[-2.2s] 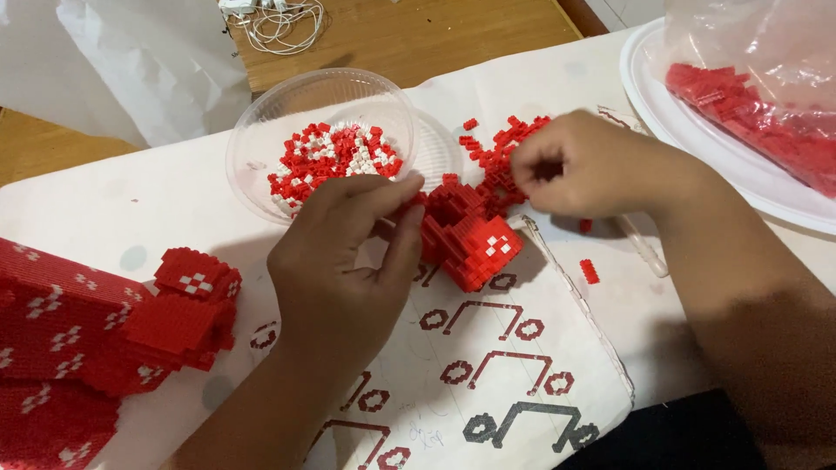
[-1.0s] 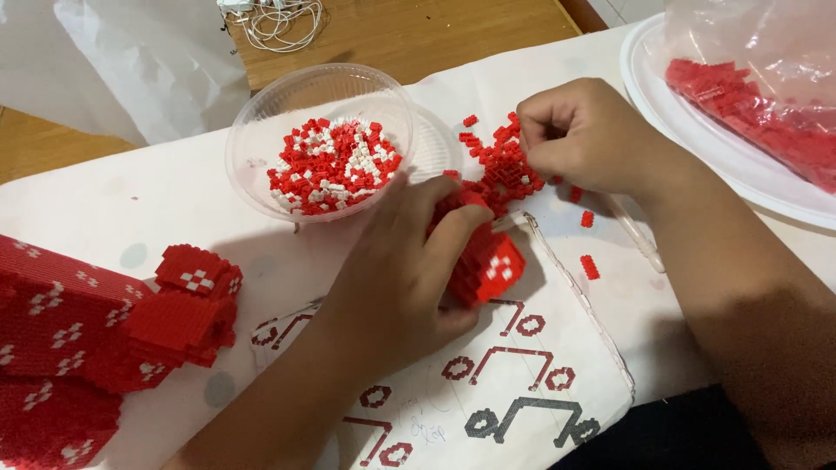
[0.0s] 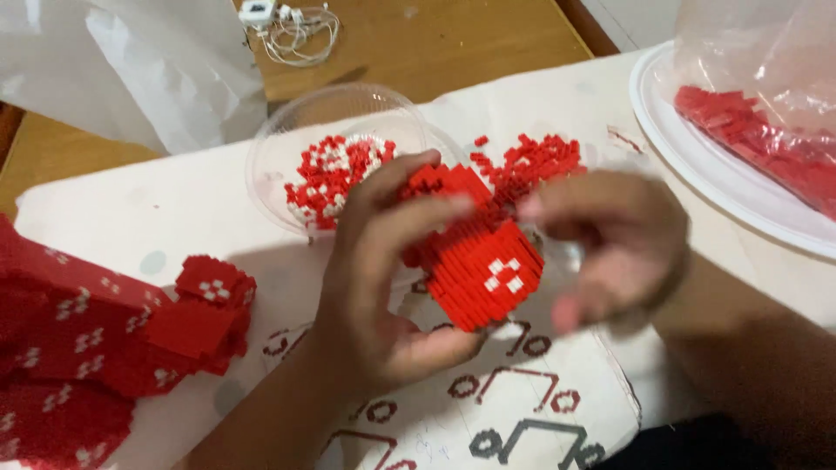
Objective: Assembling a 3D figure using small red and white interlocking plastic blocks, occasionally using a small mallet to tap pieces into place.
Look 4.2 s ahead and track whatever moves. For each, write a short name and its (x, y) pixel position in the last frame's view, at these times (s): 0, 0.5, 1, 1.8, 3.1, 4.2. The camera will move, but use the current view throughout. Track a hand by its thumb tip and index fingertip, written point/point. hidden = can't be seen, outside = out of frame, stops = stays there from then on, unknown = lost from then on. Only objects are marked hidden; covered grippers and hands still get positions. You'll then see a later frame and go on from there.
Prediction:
small hollow red block figure with white flowers: (468, 251) (472, 257) (467, 280) (479, 278) (492, 256) (508, 280)
left hand: (482, 319)/(461, 204) (492, 307)/(465, 221) (505, 353)/(438, 235) (504, 353)/(453, 217) (527, 333)/(467, 210) (530, 327)/(488, 241)
right hand: (551, 309)/(522, 209) (530, 362)/(503, 257) (503, 316)/(512, 228) (523, 303)/(524, 275) (480, 278)/(503, 212) (530, 213)/(460, 241)

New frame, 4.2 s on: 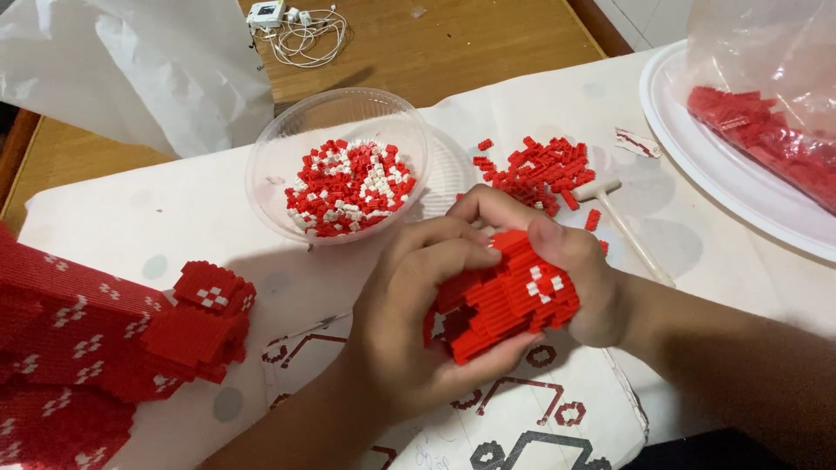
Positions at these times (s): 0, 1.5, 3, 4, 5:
small hollow red block figure with white flowers: (507, 295) (470, 280) (478, 301) (482, 288) (483, 302)
left hand: (531, 342)/(487, 254) (502, 395)/(438, 187) (515, 395)/(496, 242) (499, 349)/(475, 205) (503, 371)/(481, 220)
right hand: (529, 228)/(459, 252) (553, 260)/(535, 251) (495, 331)/(493, 228) (547, 351)/(507, 190) (514, 377)/(497, 210)

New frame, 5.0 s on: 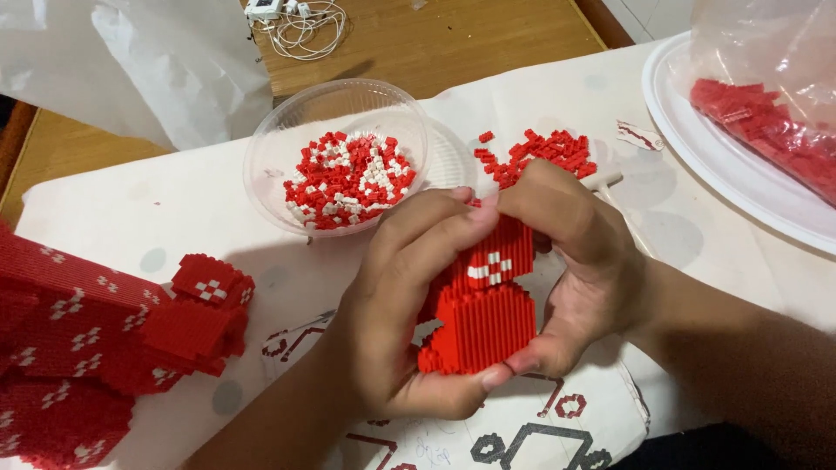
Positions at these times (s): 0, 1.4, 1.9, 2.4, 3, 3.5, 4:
small hollow red block figure with white flowers: (483, 298) (432, 215) (455, 234) (496, 305) (474, 342) (457, 345) (465, 273)
tiny red plastic block: hidden (587, 123) (581, 113) (573, 101) (563, 63) hidden hidden
left hand: (503, 367)/(482, 215) (411, 255)/(375, 144) (463, 275)/(411, 142) (523, 354)/(507, 244) (498, 416)/(515, 306) (509, 405)/(495, 298) (494, 338)/(492, 233)
right hand: (514, 373)/(498, 206) (599, 122)/(592, 84) (594, 76)/(569, 106) (577, 88)/(552, 89) (568, 65)/(569, 66) (557, 345)/(555, 335) (566, 351)/(558, 317)

